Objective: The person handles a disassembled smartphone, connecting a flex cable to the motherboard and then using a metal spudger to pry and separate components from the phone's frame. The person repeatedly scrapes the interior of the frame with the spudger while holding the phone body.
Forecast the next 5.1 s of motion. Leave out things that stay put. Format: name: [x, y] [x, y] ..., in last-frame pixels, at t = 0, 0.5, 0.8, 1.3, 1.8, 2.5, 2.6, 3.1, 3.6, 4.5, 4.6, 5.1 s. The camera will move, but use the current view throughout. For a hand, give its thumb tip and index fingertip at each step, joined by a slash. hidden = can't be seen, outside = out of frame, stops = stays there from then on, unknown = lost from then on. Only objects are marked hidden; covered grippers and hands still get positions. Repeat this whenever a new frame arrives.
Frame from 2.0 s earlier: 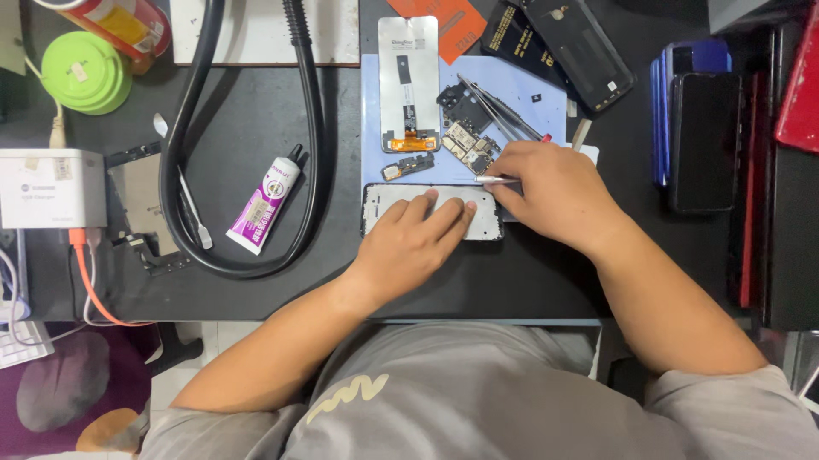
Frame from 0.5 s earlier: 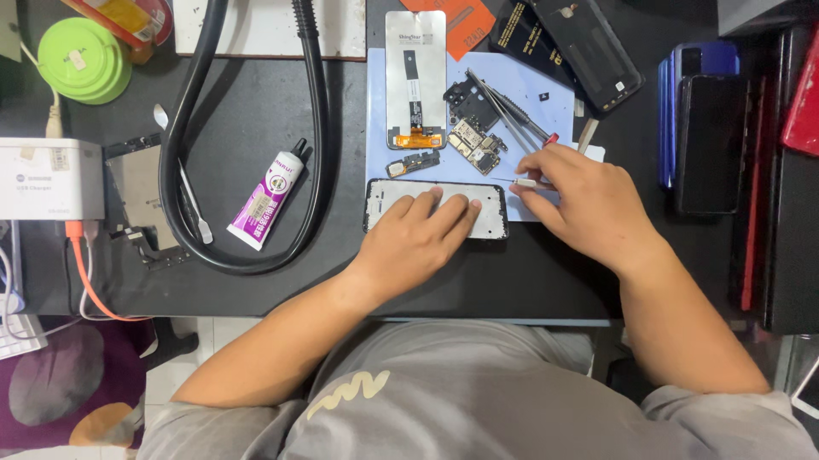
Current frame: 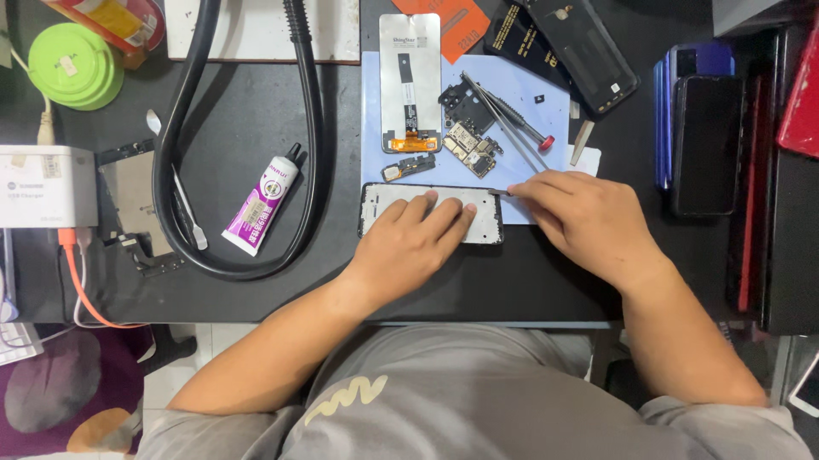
thin metal spudger: [504, 193] [503, 193] [500, 192] [499, 190] [498, 190] [506, 182] [497, 185] [528, 182] [498, 191] stops
right hand: [526, 204]/[516, 191] [529, 203]/[515, 192] [526, 201]/[509, 190] [525, 197]/[513, 190] [526, 201]/[512, 188] [492, 193]/[495, 181] [493, 190]/[498, 181] [520, 190]/[535, 187] [530, 203]/[510, 191] [523, 203]/[505, 191] stops

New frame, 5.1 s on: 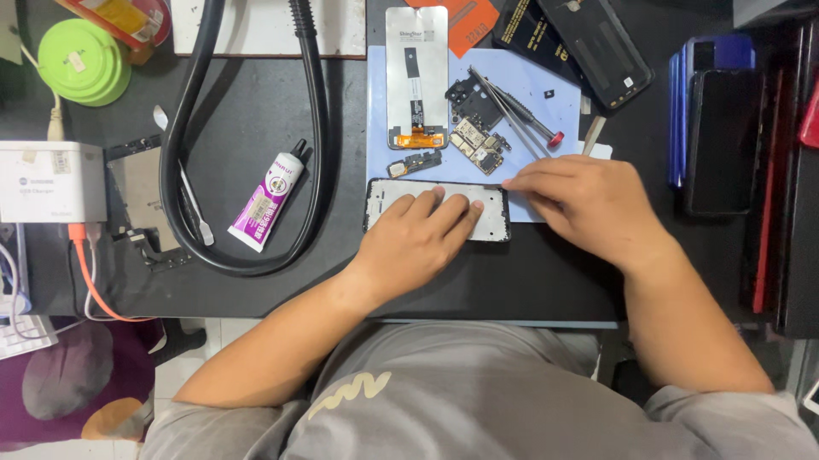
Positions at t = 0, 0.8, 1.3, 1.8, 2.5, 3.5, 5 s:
thin metal spudger: [499, 188] [491, 186] [489, 186] [486, 184] [512, 169] [501, 163] [505, 165]
right hand: [526, 198]/[510, 185] [524, 198]/[502, 186] [521, 199]/[505, 189] [515, 196]/[501, 187] [488, 182]/[500, 161] [478, 179]/[507, 165] [482, 180]/[507, 167]

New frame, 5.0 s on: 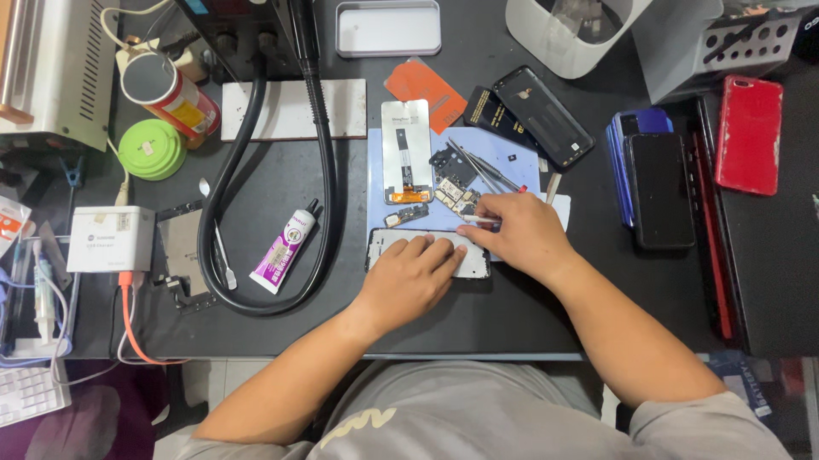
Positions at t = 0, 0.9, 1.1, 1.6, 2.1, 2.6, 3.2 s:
thin metal spudger: [481, 220] [484, 222] [477, 222] [461, 226] [462, 226] [462, 224] [488, 207]
right hand: [463, 232]/[483, 222] [465, 232]/[480, 221] [464, 230]/[477, 223] [462, 232]/[469, 222] [466, 233]/[475, 223] [466, 233]/[474, 220] [480, 214]/[496, 211]

